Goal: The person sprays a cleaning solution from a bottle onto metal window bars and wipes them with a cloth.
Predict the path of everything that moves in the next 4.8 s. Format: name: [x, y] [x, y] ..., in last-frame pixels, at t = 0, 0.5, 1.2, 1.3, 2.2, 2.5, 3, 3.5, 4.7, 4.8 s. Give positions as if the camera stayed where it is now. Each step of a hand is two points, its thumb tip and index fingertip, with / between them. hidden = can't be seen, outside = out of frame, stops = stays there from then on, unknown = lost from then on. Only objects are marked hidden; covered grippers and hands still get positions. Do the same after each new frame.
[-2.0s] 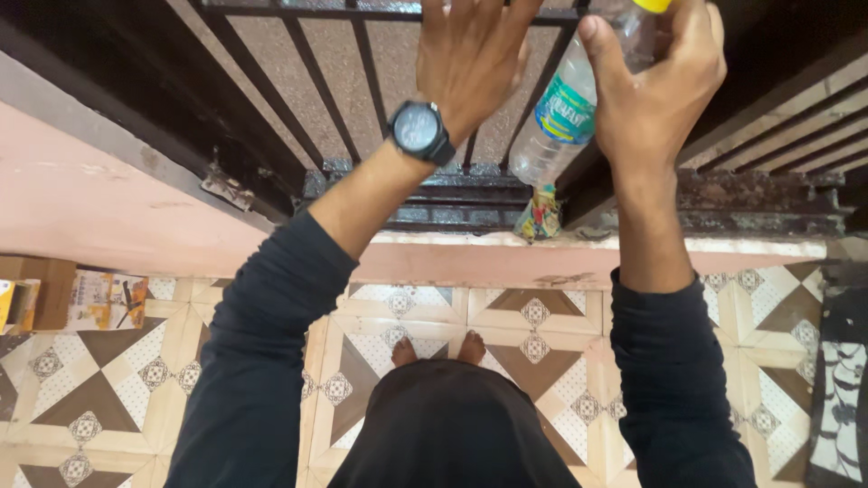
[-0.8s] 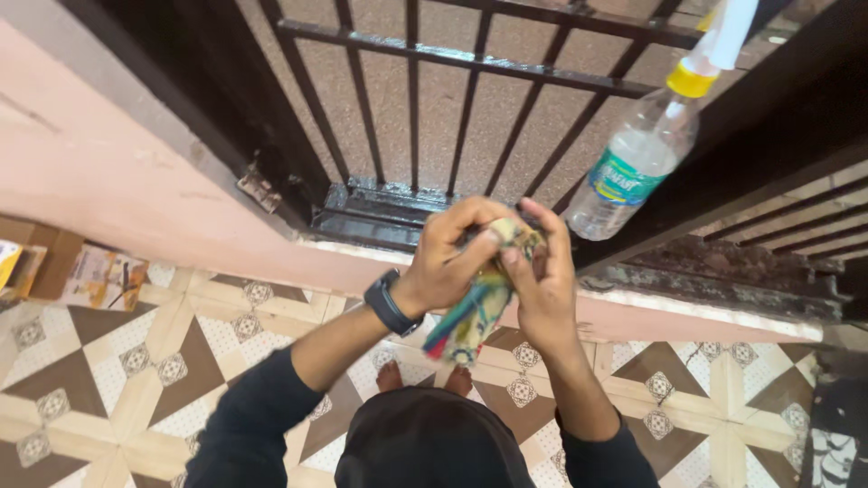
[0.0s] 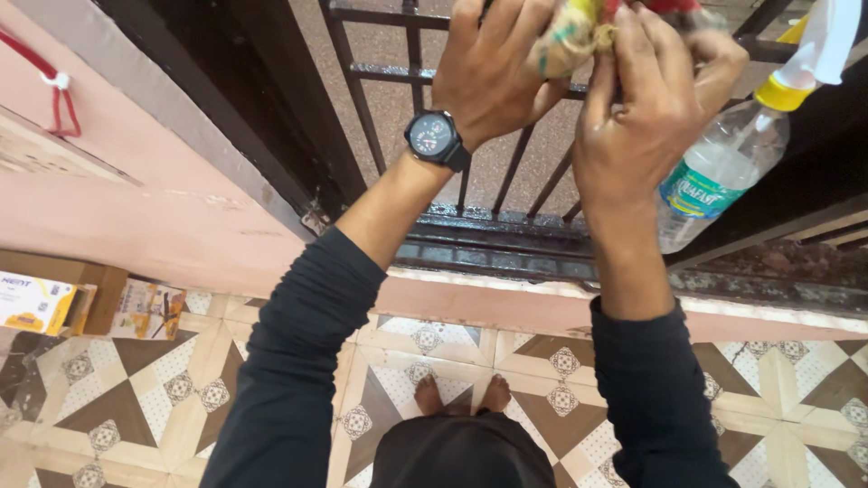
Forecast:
multicoloured cloth: [597, 24] [650, 14] [577, 17] [562, 29] [616, 34] [719, 28] [626, 72] [604, 76] [554, 75] [549, 82]
left hand: [552, 58]/[570, 11] [547, 46]/outside [543, 43]/outside [562, 42]/outside [556, 45]/outside [551, 42]/outside [546, 47]/outside [548, 53]/[577, 5] [544, 48]/[561, 3] [516, 43]/[544, 8]
right hand: [609, 48]/[618, 1] [668, 32]/[679, 3] [565, 50]/[574, 11] [568, 66]/[572, 25] [641, 67]/[640, 28] [739, 51]/[737, 10] [621, 105]/[641, 72] [614, 99]/[614, 70] [558, 103]/[561, 74] [561, 96]/[567, 70]

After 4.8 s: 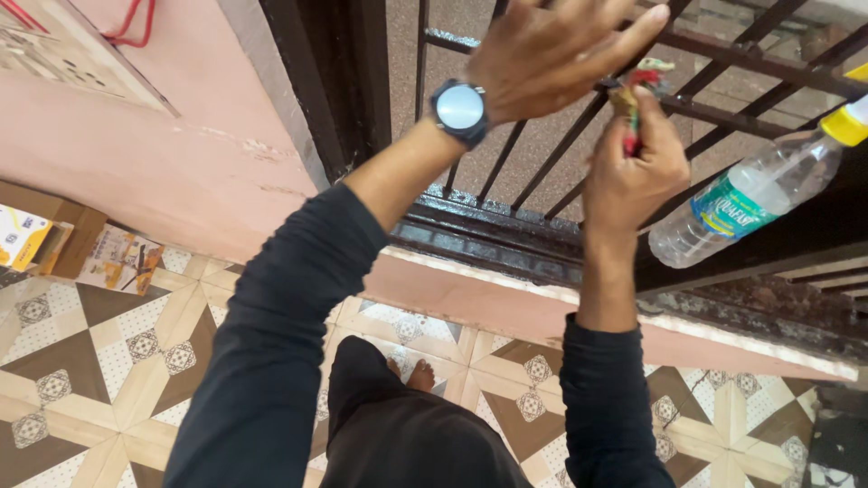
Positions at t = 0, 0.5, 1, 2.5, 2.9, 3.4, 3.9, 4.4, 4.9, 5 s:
clear spray bottle with yellow-white trigger: [780, 174] [780, 174] [780, 174] [780, 174] [780, 174] [780, 174] [780, 174] [841, 174] [582, 112] [533, 90]
multicoloured cloth: [637, 87] [590, 71] [556, 65] [519, 64] [689, 120] [652, 97] [732, 124] [785, 271] [795, 251] [797, 159]
left hand: [592, 43]/[635, 11] [554, 35]/outside [531, 38]/outside [467, 127]/[446, 83] [567, 69]/[582, 4] [651, 35]/outside [657, 40]/outside outside/[850, 151] [675, 76]/[654, 37] [614, 59]/[613, 3]
right hand: [627, 105]/[640, 79] [595, 92]/[580, 84] [551, 92]/[561, 56] [530, 92]/[533, 63] [709, 136]/[731, 104] [656, 101]/[674, 79] [724, 141]/[749, 110] [809, 279]/[830, 257] [836, 250]/[843, 227] [836, 174]/[841, 156]

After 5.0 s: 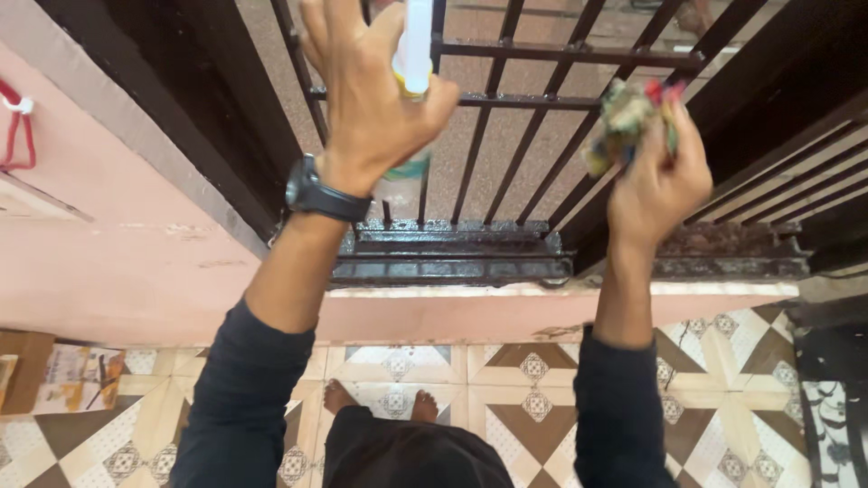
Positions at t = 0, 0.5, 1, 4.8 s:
clear spray bottle with yellow-white trigger: [411, 115] [393, 121] [396, 121] hidden
multicoloured cloth: [631, 119] [620, 107] [622, 101] [512, 210]
left hand: [436, 80]/[416, 39] [410, 87]/[389, 54] [410, 86]/[390, 55] unknown
right hand: [661, 124]/[660, 108] [624, 103]/[611, 107] [623, 110]/[613, 110] [512, 215]/[515, 201]

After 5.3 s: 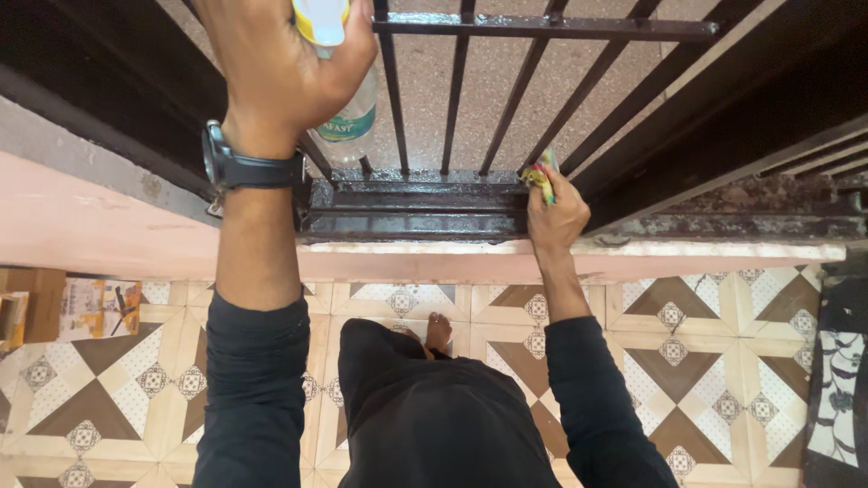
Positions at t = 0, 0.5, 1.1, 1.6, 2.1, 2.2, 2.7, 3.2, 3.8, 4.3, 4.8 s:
clear spray bottle with yellow-white trigger: hidden [336, 81] [326, 94] [324, 86] [325, 56] [326, 33] [338, 21] [347, 17] [364, 17] stops
multicoloured cloth: [540, 178] [532, 182] [493, 195] [448, 186] [445, 184] [438, 185] [417, 186] [420, 191] [423, 186] [438, 190] [415, 179]
right hand: [542, 182]/[551, 165] [532, 185]/[535, 167] [483, 203]/[490, 191] [437, 194]/[438, 176] [435, 203]/[433, 181] [429, 203]/[429, 188] [406, 194]/[404, 174] [415, 203]/[414, 182] [421, 204]/[418, 182] [432, 200]/[429, 180] [410, 193]/[409, 166]

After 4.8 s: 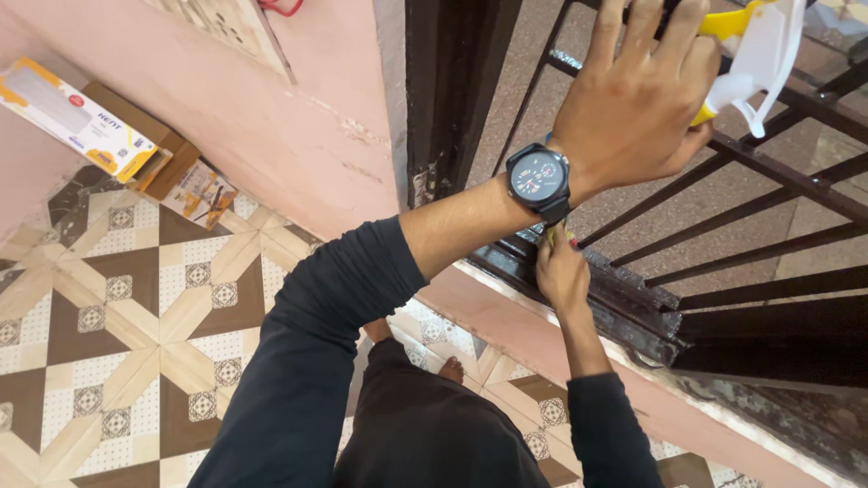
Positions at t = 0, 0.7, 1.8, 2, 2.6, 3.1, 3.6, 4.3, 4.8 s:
clear spray bottle with yellow-white trigger: [708, 106] [700, 105] [700, 112] [695, 116] [702, 113] [701, 116] [706, 113] [710, 119] [709, 124]
multicoloured cloth: [556, 236] [549, 251] [549, 246] [548, 234] [557, 241] [535, 239] [533, 246] hidden hidden
left hand: [703, 112]/[686, 52] [702, 104]/[676, 52] [698, 108]/[674, 64] [697, 108]/[676, 67] [700, 110]/[689, 66] [700, 115]/[690, 68] [709, 114]/[688, 70] [708, 118]/[688, 76] [717, 112]/[705, 69]
right hand: [546, 244]/[556, 222] [540, 262]/[559, 223] [551, 242]/[558, 231] [556, 227]/[556, 213] [557, 238]/[562, 231] [526, 234]/[534, 222] [532, 246]/[538, 240] [480, 215]/[488, 206] [460, 212]/[465, 202]

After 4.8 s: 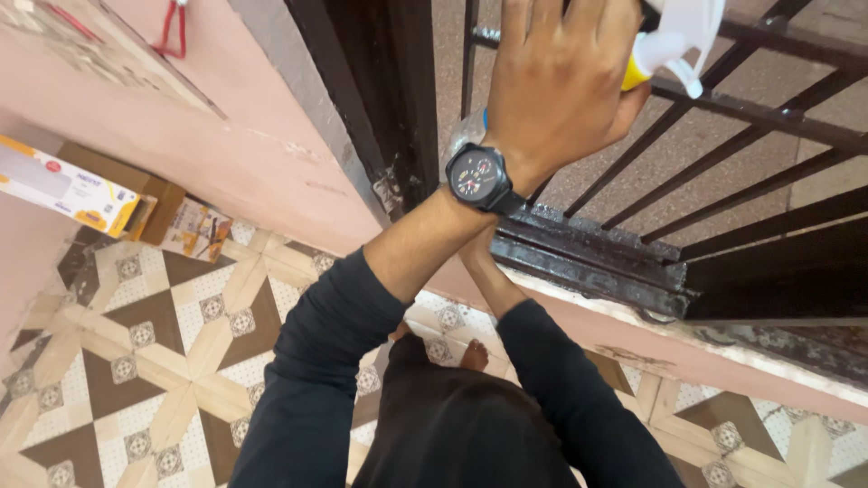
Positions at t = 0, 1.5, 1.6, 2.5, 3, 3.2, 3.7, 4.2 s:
clear spray bottle with yellow-white trigger: [636, 70] hidden [758, 90] [749, 121] [745, 111] [739, 117] [731, 124] [730, 110]
multicoloured cloth: hidden [627, 243] [634, 235] [672, 254] [635, 242] [638, 250] [533, 235] [567, 224]
right hand: [440, 203]/[443, 192] [629, 244]/[644, 236] [636, 233]/[643, 226] [672, 256]/[687, 243] [627, 251]/[632, 243] [629, 265]/[633, 252] [547, 251]/[540, 230] [567, 223]/[573, 220]

